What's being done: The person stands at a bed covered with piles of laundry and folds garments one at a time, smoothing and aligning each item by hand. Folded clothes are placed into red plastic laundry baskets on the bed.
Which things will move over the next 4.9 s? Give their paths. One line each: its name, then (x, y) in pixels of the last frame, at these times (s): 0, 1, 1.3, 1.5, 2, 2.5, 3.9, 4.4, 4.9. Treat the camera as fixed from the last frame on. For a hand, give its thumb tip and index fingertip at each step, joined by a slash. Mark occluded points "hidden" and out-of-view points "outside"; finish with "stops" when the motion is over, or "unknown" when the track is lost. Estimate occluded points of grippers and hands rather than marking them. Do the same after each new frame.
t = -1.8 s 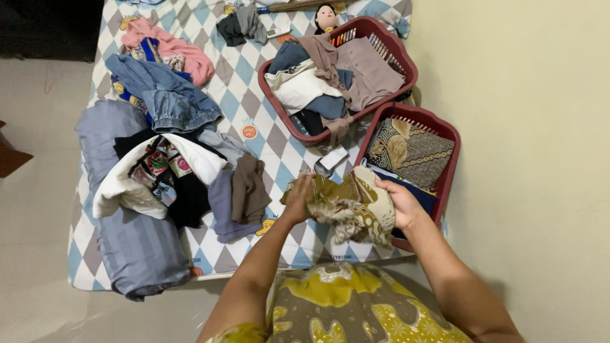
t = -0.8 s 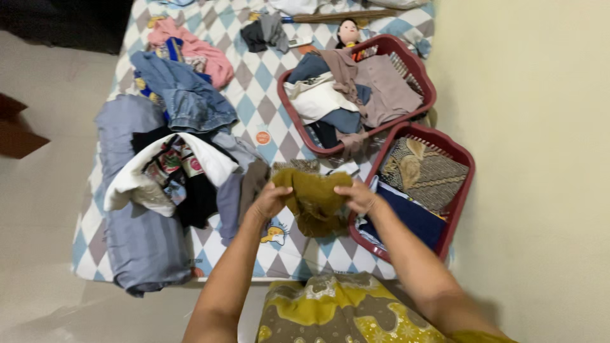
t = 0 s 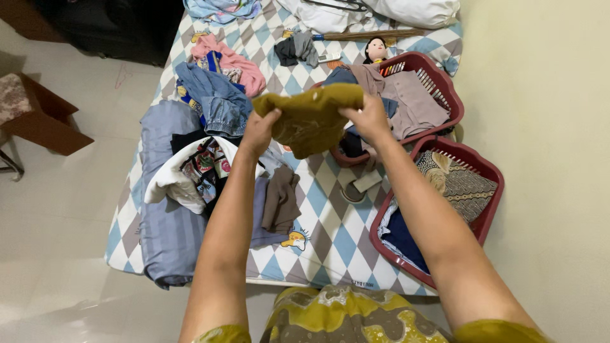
olive patterned garment: (309, 116) (315, 212) (318, 207) (316, 204) (312, 206) (398, 211) (453, 179) stops
left hand: (278, 111)/(282, 103) (294, 197)/(290, 190) (300, 209)/(283, 205) (296, 216)/(285, 215) (284, 206)/(291, 221) (360, 196)/(380, 202) (379, 198)/(370, 194) (303, 216)/(295, 216) (283, 230)/(282, 221)
right hand: (341, 110)/(340, 96) (334, 202)/(338, 197) (330, 213)/(338, 212) (323, 215)/(331, 214) (324, 202)/(319, 206) (420, 210)/(414, 203) (435, 185)/(451, 163) (366, 205)/(363, 186) (317, 223)/(314, 211)

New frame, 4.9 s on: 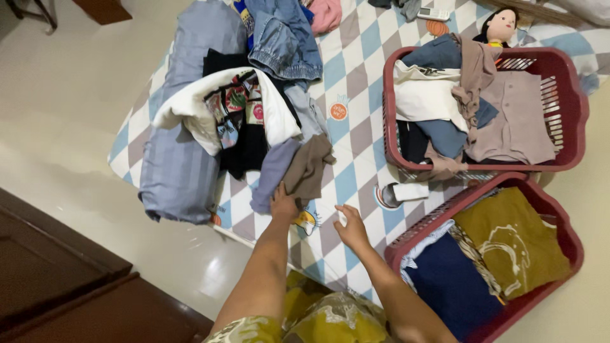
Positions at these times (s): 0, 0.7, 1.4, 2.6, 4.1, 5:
brown cloth: (308, 170) (314, 194) (328, 197) (338, 199) (340, 198) (354, 149)
left hand: (296, 210)/(298, 199) (305, 200)/(314, 195) (311, 213)/(301, 201) (307, 182)/(299, 176) (325, 182)/(327, 178) (320, 150)/(327, 144)
right hand: (335, 223)/(337, 207) (325, 189)/(315, 192) (344, 215)/(364, 204) (391, 195)/(385, 198) (361, 179)/(365, 169) (374, 181)/(375, 165)

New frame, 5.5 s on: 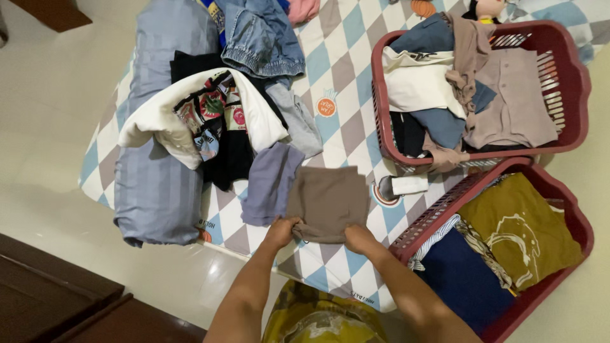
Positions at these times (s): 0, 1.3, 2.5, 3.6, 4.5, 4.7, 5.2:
brown cloth: (329, 203) (327, 203) (429, 238) (484, 273) (469, 276) stops
lavender cloth: (271, 183) (273, 185) hidden (438, 287) (433, 282) stops
black graphic T-shirt: (219, 127) (219, 127) (219, 127) (219, 127) (219, 127) (219, 127) (231, 129)
left hand: (293, 229)/(301, 222) (251, 188)/(249, 185) (419, 233)/(422, 229) (448, 276)/(457, 250) (324, 235)/(310, 220) (283, 210)/(267, 197) (208, 121)/(184, 113)
right hand: (350, 240)/(343, 235) (345, 192)/(341, 188) (460, 276)/(475, 276) (466, 311)/(478, 279) (419, 254)/(422, 235) (368, 236)/(366, 218) (290, 191)/(288, 178)

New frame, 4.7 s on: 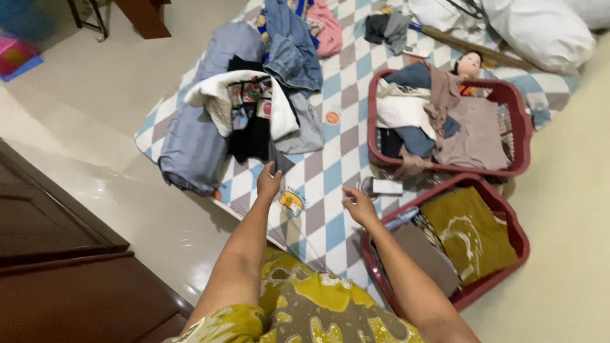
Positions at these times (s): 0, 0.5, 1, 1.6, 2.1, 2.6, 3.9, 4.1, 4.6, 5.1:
black graphic T-shirt: (250, 114) (257, 114) (263, 122) (292, 174) (330, 179) (411, 238) (424, 267) stops
left hand: (282, 168)/(272, 157) (244, 96)/(229, 88) (251, 95)/(239, 93) (294, 181)/(311, 164) (328, 163)/(342, 171) (385, 173)/(409, 191) (297, 165)/(292, 154) (280, 149)/(272, 136) (270, 131)/(255, 131) (274, 148)/(264, 146)
right hand: (342, 200)/(343, 188) (290, 154)/(291, 147) (293, 160)/(293, 155) (315, 165)/(314, 160) (340, 205)/(324, 188) (459, 307)/(446, 295) (360, 198)/(369, 185) (330, 174)/(334, 170) (309, 148)/(311, 151) (303, 131)/(304, 137)

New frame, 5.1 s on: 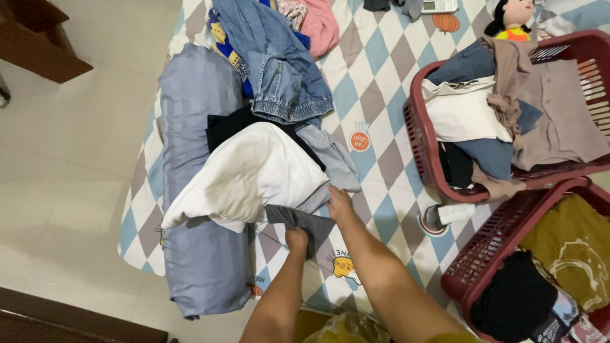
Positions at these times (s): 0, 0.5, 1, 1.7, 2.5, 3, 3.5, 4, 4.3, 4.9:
light gray shorts: (332, 167) (370, 208) (430, 232) (456, 275) (477, 308) outside (393, 286) (372, 258) (368, 254) (375, 265)
dark gray cloth: (301, 227) (319, 251) (364, 217) (346, 227) (327, 237) (346, 221) (363, 205) stops
left hand: (302, 217)/(287, 214) (312, 254)/(312, 253) (387, 244)/(390, 238) (450, 273)/(458, 267) (360, 266)/(357, 265) outside/(464, 332) (347, 277)/(339, 265) (362, 270)/(355, 251) (353, 256)/(349, 241) (386, 289)/(385, 285)
right hand: (329, 180)/(329, 182) (404, 233)/(407, 226) (411, 261)/(414, 249) (520, 324)/(489, 302) (483, 316)/(484, 306) outside (458, 284)/(456, 261) (420, 255)/(421, 239) (408, 250)/(410, 227) (405, 279)/(389, 261)

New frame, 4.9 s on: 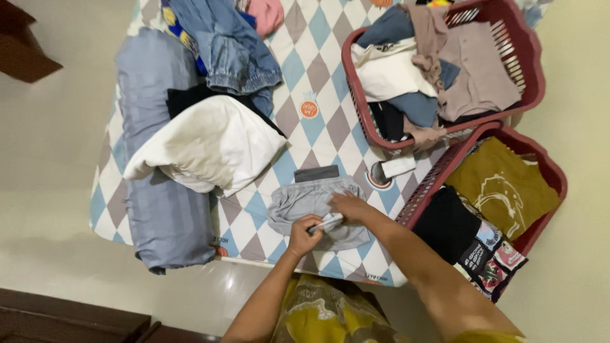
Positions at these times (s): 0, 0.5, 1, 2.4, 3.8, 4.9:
light gray shorts: (316, 213) (341, 177) (327, 194) (343, 184) (481, 237) (481, 237)
dark gray cloth: (316, 174) (316, 174) (316, 174) (316, 174) (355, 189) (519, 178)
left hand: (320, 228)/(320, 225) (282, 167)/(279, 159) (263, 225)/(272, 218) (302, 184)/(307, 181) (372, 198)/(371, 195) (354, 194)/(350, 189)
right hand: (343, 223)/(329, 209) (402, 183)/(394, 166) (368, 250)/(357, 234) (378, 197)/(377, 190) (395, 223)/(395, 218) (513, 201)/(540, 193)

